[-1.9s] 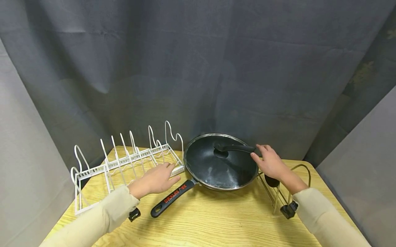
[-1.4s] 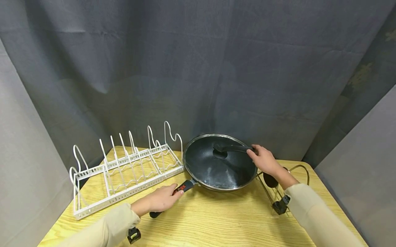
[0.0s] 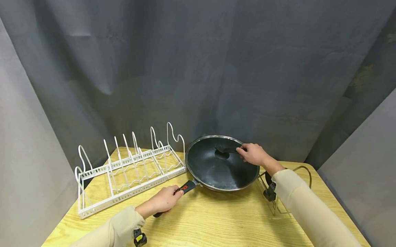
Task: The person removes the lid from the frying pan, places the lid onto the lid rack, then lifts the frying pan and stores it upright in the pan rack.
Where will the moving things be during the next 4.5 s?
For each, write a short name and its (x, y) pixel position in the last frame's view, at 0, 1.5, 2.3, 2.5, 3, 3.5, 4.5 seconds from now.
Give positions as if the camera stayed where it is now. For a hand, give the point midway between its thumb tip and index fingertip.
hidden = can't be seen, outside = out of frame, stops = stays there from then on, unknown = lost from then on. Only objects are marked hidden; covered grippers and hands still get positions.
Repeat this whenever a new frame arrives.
glass lid with black handle: (222, 161) (221, 160) (222, 161) (222, 161) (222, 161) (222, 160) (228, 154)
right hand: (243, 151) (235, 155) (231, 154) (231, 154) (228, 152) (228, 152) (232, 150)

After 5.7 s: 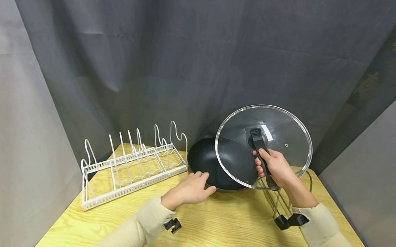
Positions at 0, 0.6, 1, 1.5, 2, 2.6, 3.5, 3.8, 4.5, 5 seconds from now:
glass lid with black handle: (263, 146) (287, 145) (300, 148) (318, 153) (330, 155) (335, 157) (344, 160) (344, 159) (338, 159) (330, 162)
left hand: (217, 180) (227, 179) (237, 178) (251, 178) (260, 176) (269, 173) (283, 177) (283, 177) (282, 178) (279, 176)
right hand: (259, 151) (279, 150) (293, 152) (310, 156) (320, 159) (323, 162) (327, 163) (325, 163) (315, 167) (307, 172)

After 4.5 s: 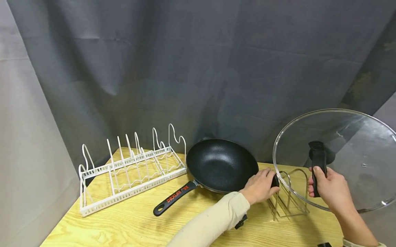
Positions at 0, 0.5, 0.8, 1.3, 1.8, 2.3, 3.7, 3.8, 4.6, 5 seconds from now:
glass lid with black handle: (335, 158) (327, 162) (323, 164) (317, 167) (312, 171) (308, 172) (301, 170) (300, 171) stops
right hand: (313, 167) (305, 172) (302, 175) (298, 182) (297, 186) (294, 187) (288, 183) stops

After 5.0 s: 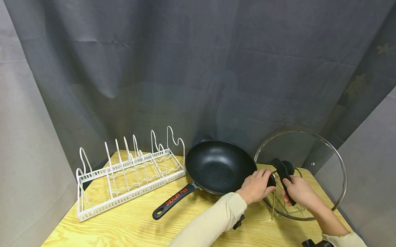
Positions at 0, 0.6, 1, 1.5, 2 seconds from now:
left hand: (277, 178) (276, 176) (276, 176) (269, 177) (248, 174)
right hand: (286, 181) (285, 177) (285, 177) (287, 178) (288, 171)

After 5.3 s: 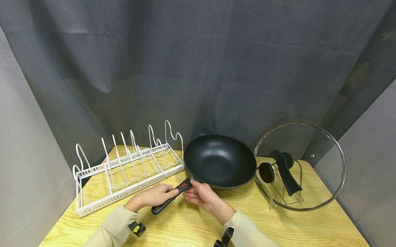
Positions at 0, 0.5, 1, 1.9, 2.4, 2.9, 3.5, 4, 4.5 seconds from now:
left hand: (183, 193) (184, 196) (187, 199) (201, 206) (205, 210) (212, 213) (220, 216) (224, 218) (228, 218)
right hand: (194, 182) (193, 180) (194, 181) (202, 186) (205, 187) (209, 190) (214, 192) (218, 192) (220, 192)

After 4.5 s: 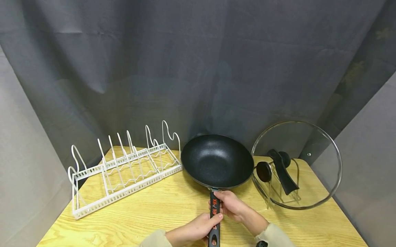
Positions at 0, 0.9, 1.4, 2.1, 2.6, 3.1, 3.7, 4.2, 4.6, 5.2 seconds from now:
black frying pan: (217, 162) (217, 162) (217, 162) (217, 163) (218, 162) (218, 160) (218, 148) (218, 137) (216, 129) (216, 125)
left hand: (226, 218) (236, 221) (241, 220) (241, 220) (238, 217) (236, 218) (239, 215) (238, 212) (234, 208) (230, 206)
right hand: (217, 192) (223, 194) (224, 194) (222, 194) (220, 192) (219, 191) (219, 186) (218, 180) (216, 175) (215, 171)

